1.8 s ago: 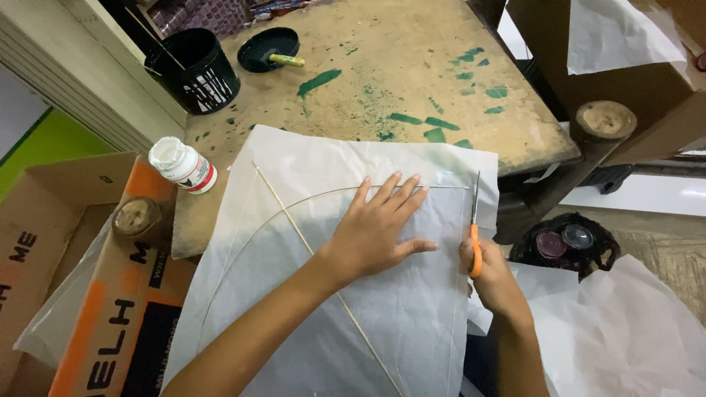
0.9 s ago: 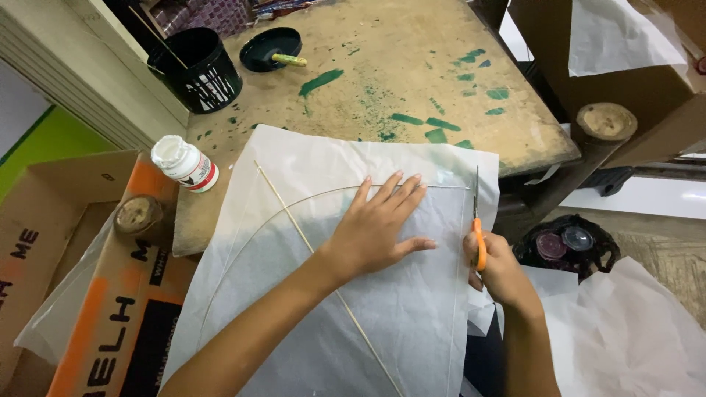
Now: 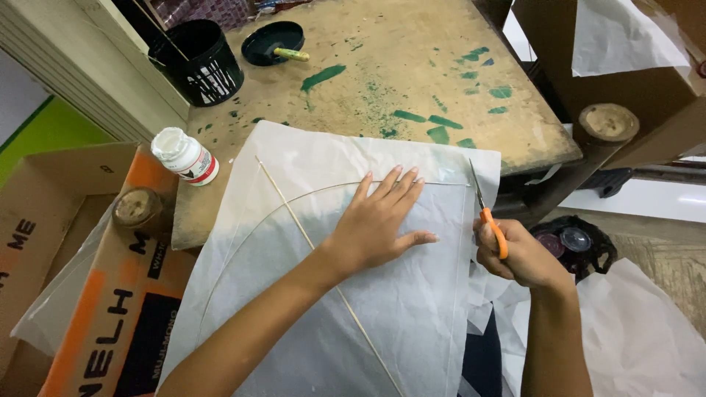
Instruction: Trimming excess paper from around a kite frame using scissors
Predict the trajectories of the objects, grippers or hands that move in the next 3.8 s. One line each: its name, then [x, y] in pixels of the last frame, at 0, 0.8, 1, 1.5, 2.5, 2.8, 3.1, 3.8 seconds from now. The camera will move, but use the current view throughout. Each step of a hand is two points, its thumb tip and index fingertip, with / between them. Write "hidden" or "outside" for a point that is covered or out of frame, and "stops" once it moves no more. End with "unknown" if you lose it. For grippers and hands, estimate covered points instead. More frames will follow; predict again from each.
orange-handled scissors: [487, 213] [503, 217] [528, 254] [454, 145] [420, 145] [429, 137] [455, 118] [451, 61]
white paper kite with bamboo frame: [331, 260] [331, 259] [330, 260] [328, 264] [338, 262] [349, 248] [358, 221] [368, 167]
left hand: [438, 237]/[421, 183] [436, 235]/[423, 180] [428, 225]/[422, 182] [387, 189]/[404, 167] [272, 221]/[261, 212] [281, 201]/[280, 197] [300, 158]/[300, 155] [335, 98]/[333, 95]
right hand: [481, 223]/[496, 258] [492, 226]/[516, 271] [512, 280]/[490, 264] [425, 162]/[413, 133] [389, 158]/[397, 124] [398, 151]/[406, 115] [425, 132]/[433, 102] [416, 70]/[431, 48]

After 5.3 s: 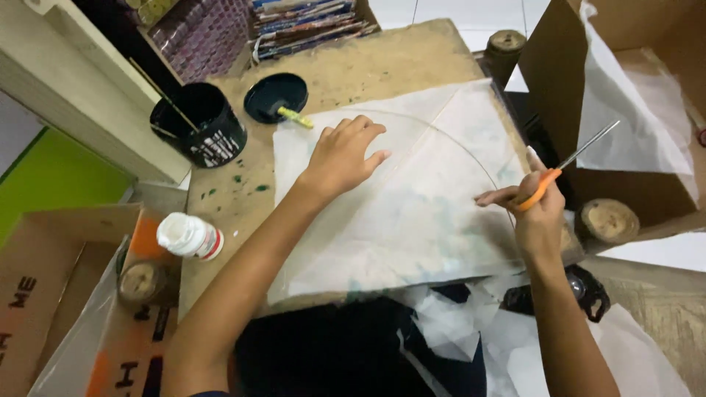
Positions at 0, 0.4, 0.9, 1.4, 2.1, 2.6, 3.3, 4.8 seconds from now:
orange-handled scissors: [555, 173] [539, 230] [567, 289] [560, 317] [527, 327] [493, 379] [495, 364] [479, 369]
white paper kite with bamboo frame: [397, 196] [395, 206] [399, 205] [396, 208] [384, 203] [390, 218] [392, 224] [390, 228]
left hand: [383, 153]/[382, 132] [393, 223]/[394, 198] [451, 294]/[450, 252] [430, 269]/[459, 259] [389, 289]/[412, 252] [437, 298]/[438, 259] [436, 319]/[441, 285] [460, 312]/[472, 281]
right hand: [532, 174]/[521, 155] [510, 240]/[513, 201] [545, 312]/[521, 253] [540, 342]/[509, 279] [512, 353]/[482, 292] outside/[449, 359] [475, 388]/[454, 344] outside/[446, 360]

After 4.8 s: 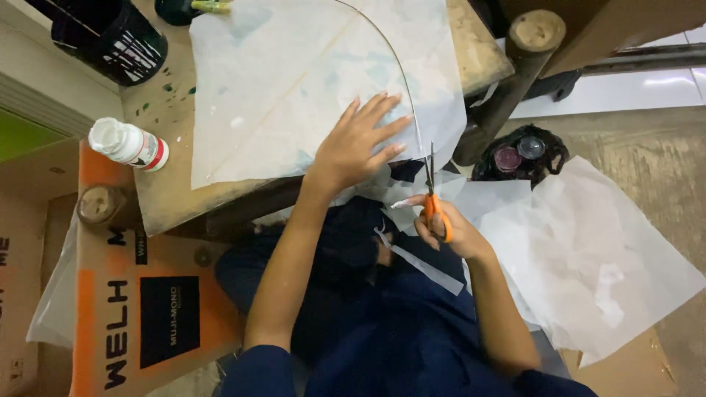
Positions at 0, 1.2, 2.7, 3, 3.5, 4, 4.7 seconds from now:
right hand: [438, 217]/[404, 203] [432, 214]/[400, 203] [428, 214]/[399, 203] [428, 212]/[402, 201] [425, 207]/[401, 196] stops

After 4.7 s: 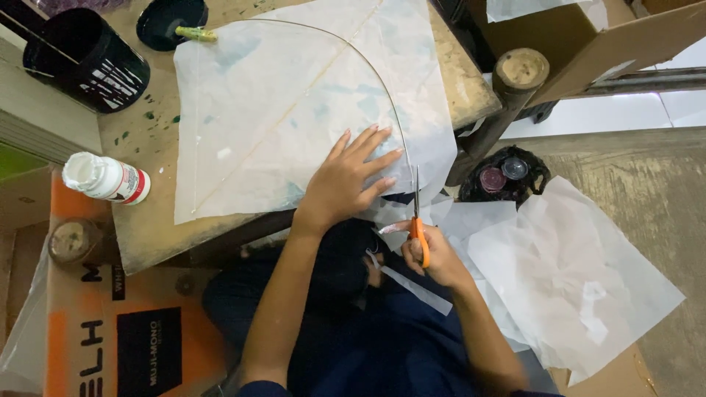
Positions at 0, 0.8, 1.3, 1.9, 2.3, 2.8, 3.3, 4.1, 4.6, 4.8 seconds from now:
orange-handled scissors: [417, 221] [416, 220] [415, 218] [417, 214] [416, 214] stops
left hand: [396, 181]/[404, 153] [395, 182]/[403, 153] [396, 181]/[404, 153] [396, 183]/[404, 153] [395, 183]/[404, 154] [395, 183]/[404, 154] [394, 182]/[403, 154] [395, 183]/[403, 153] [386, 177]/[391, 151] [386, 177]/[390, 160]
right hand: [411, 240]/[389, 230] [405, 241]/[388, 229] [405, 242]/[388, 231] [412, 231]/[387, 225] [407, 234]/[388, 224] [409, 225]/[386, 220] [404, 227]/[387, 222] [407, 225]/[392, 219] stops

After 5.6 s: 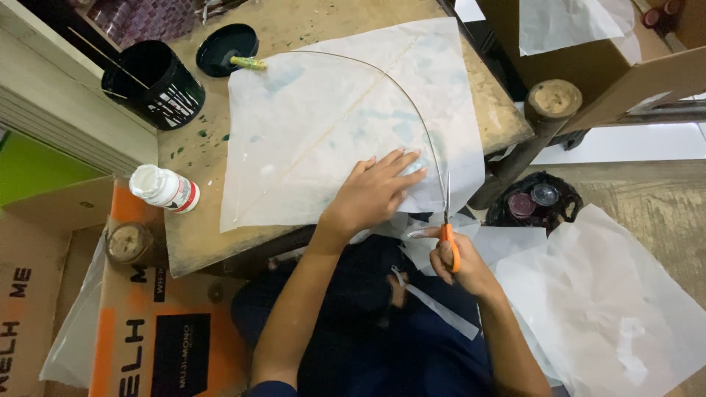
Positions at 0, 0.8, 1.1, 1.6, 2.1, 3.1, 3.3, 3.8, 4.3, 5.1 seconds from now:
left hand: [404, 192]/[427, 173] [402, 149]/[408, 124] [369, 126]/[374, 107] [377, 137]/[376, 116] [383, 140]/[382, 119] [398, 159]/[397, 133] stops

